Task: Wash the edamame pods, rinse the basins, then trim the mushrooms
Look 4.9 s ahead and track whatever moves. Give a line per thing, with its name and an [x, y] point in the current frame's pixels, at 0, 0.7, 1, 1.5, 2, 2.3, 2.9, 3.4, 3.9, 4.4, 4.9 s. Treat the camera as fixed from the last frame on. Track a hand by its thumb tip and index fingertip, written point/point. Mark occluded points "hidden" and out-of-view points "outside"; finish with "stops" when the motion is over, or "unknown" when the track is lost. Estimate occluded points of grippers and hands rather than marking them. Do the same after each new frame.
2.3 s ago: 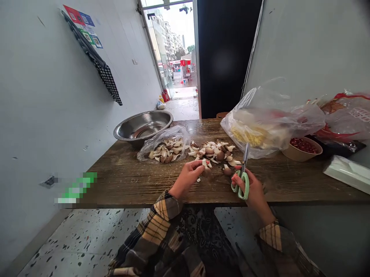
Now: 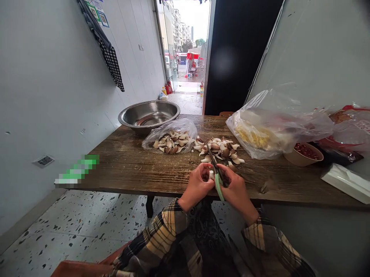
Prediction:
green-handled scissors: [217, 172] [229, 167] [231, 166] [253, 166] [253, 166] [251, 167] [227, 151] [226, 155] [223, 154] [225, 159] [231, 156]
oyster mushroom piece: [211, 175] [217, 175] [208, 164] hidden hidden hidden hidden hidden hidden hidden hidden
oyster mushroom piece: hidden hidden hidden hidden hidden [213, 147] [202, 144] [205, 142] [208, 140] [208, 144] [208, 147]
left hand: [215, 181]/[214, 169] [219, 174]/[219, 170] [213, 164]/[209, 164] [189, 141]/[189, 139] [213, 159]/[217, 159] [214, 146]/[218, 144] [203, 141]/[205, 141] [206, 142]/[205, 142] [209, 143]/[208, 143] [212, 146]/[212, 148] [210, 146]/[211, 148]
right hand: [214, 179]/[214, 166] [220, 174]/[222, 163] [224, 172]/[227, 161] [246, 169]/[248, 163] [245, 169]/[246, 163] [243, 169]/[245, 161] [225, 159]/[222, 146] [225, 163]/[220, 148] [222, 161]/[218, 150] [222, 165]/[219, 153] [223, 161]/[226, 151]

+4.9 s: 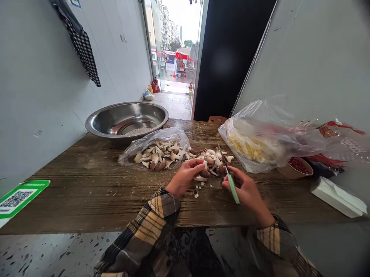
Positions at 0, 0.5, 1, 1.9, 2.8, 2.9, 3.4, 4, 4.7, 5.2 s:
green-handled scissors: [229, 175] [211, 161] [205, 166] [209, 165] [215, 162] [213, 163] [222, 158] [224, 158] [206, 168] [212, 174]
oyster mushroom piece: [201, 178] [201, 178] [201, 178] [201, 178] [201, 178] [201, 178] [201, 178] [203, 176] [195, 158] [191, 157]
left hand: [207, 165]/[207, 166] [209, 166]/[206, 163] [204, 171]/[204, 163] [205, 171]/[204, 162] [209, 168]/[211, 164] [210, 168]/[210, 166] [167, 150]/[168, 143] [197, 178]/[199, 178] [195, 155]/[192, 155] [194, 159]/[194, 158]
right hand: [221, 182]/[223, 168] [206, 168]/[209, 155] [206, 172]/[206, 159] [206, 174]/[208, 159] [208, 171]/[213, 158] [207, 171]/[212, 158] [216, 164]/[221, 153] [219, 162]/[221, 153] [204, 174]/[205, 162] [208, 181]/[208, 165]

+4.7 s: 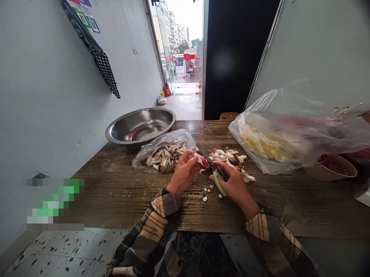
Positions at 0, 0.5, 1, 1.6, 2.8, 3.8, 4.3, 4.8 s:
green-handled scissors: [214, 170] [220, 176] [224, 184] [229, 173] [208, 166] [209, 165] [213, 164] [217, 160]
oyster mushroom piece: [200, 160] [196, 159] [199, 166] [202, 165] [201, 167] [205, 170] [207, 169] [209, 168]
left hand: [199, 157]/[198, 157] [200, 161]/[200, 160] [207, 168]/[205, 170] [205, 165]/[205, 165] [205, 170]/[206, 170] [208, 172]/[207, 173] [208, 171]/[208, 173] [210, 170]/[208, 169]
right hand: [211, 176]/[212, 163] [216, 184]/[215, 166] [221, 192]/[219, 175] [223, 180]/[225, 165] [207, 173]/[207, 160] [207, 172]/[209, 161] [206, 173]/[211, 161] [210, 170]/[216, 158]

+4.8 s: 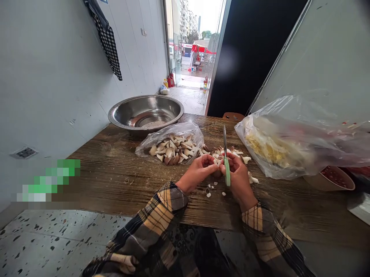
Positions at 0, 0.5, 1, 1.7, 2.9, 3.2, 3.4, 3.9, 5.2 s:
green-handled scissors: [226, 158] [232, 155] [248, 153] [256, 151] [233, 183] [233, 190] [235, 196] [241, 179] [222, 164]
oyster mushroom piece: [219, 164] [216, 162] [195, 153] hidden hidden hidden hidden hidden hidden
oyster mushroom piece: hidden hidden hidden hidden [213, 162] [216, 167] [217, 170] [216, 168] [214, 165]
left hand: [220, 166]/[217, 165] [215, 161]/[213, 161] [199, 157]/[198, 148] [201, 160]/[202, 160] [216, 163]/[215, 164] [221, 170]/[219, 171] [224, 174]/[218, 177] [221, 170]/[219, 169] [215, 169]/[216, 169]
right hand: [218, 166]/[224, 155] [223, 163]/[230, 152] [241, 155]/[250, 149] [251, 153]/[249, 146] [229, 191]/[229, 172] [230, 199]/[228, 179] [231, 203]/[229, 187] [231, 187]/[235, 173] [214, 171]/[219, 157]

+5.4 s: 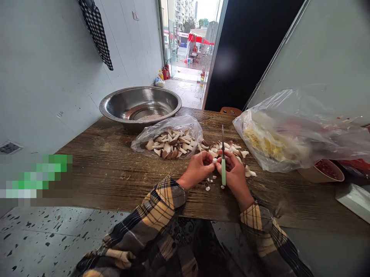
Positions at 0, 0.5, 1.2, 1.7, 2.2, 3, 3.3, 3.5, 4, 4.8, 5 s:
green-handled scissors: [223, 158] [219, 162] [226, 159] [223, 158] [228, 157] [246, 153] [247, 153] [244, 151] [243, 162] [244, 209] [242, 208]
small oyster mushroom piece: hidden hidden hidden hidden hidden hidden hidden [202, 146] [207, 158] [224, 182] [222, 180]
left hand: [217, 164]/[214, 163] [215, 166]/[214, 168] [222, 163]/[215, 165] [217, 162]/[214, 163] [217, 160]/[212, 160] [176, 135]/[174, 126] [204, 156]/[204, 156] [204, 155]/[203, 151] [213, 163]/[208, 158] [231, 188]/[224, 188] [227, 187]/[220, 188]
right hand: [215, 163]/[220, 152] [214, 168]/[218, 155] [216, 164]/[221, 154] [213, 166]/[219, 154] [218, 165]/[220, 154] [235, 155]/[238, 150] [237, 155]/[239, 149] [236, 154]/[237, 149] [236, 170]/[236, 157] [240, 221]/[235, 198] [239, 220]/[234, 199]

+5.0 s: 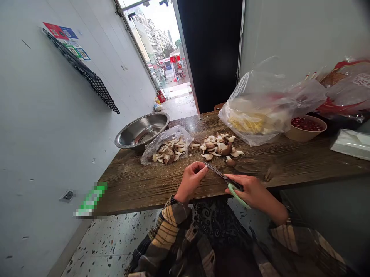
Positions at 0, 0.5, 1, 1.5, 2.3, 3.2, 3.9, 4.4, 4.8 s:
green-handled scissors: [228, 181] [243, 161] [249, 160] [245, 161] [225, 177] [221, 160] [217, 161] [217, 162] [220, 162]
brown-capped oyster mushroom piece: [208, 157] [208, 157] [207, 156] [202, 157] [197, 159] [206, 166] [210, 169] [210, 169] [212, 172]
left hand: [209, 168]/[207, 171] [191, 152]/[192, 151] [209, 160]/[209, 157] [199, 156]/[203, 156] [198, 162]/[194, 159] [207, 168]/[206, 165] [215, 174]/[209, 165] stops
right hand: [226, 190]/[221, 176] [238, 166]/[238, 157] [242, 166]/[241, 157] [239, 167]/[239, 157] [223, 184]/[220, 170] [214, 170]/[216, 155] [212, 173]/[214, 157] [213, 175]/[211, 159] [213, 173]/[214, 161]

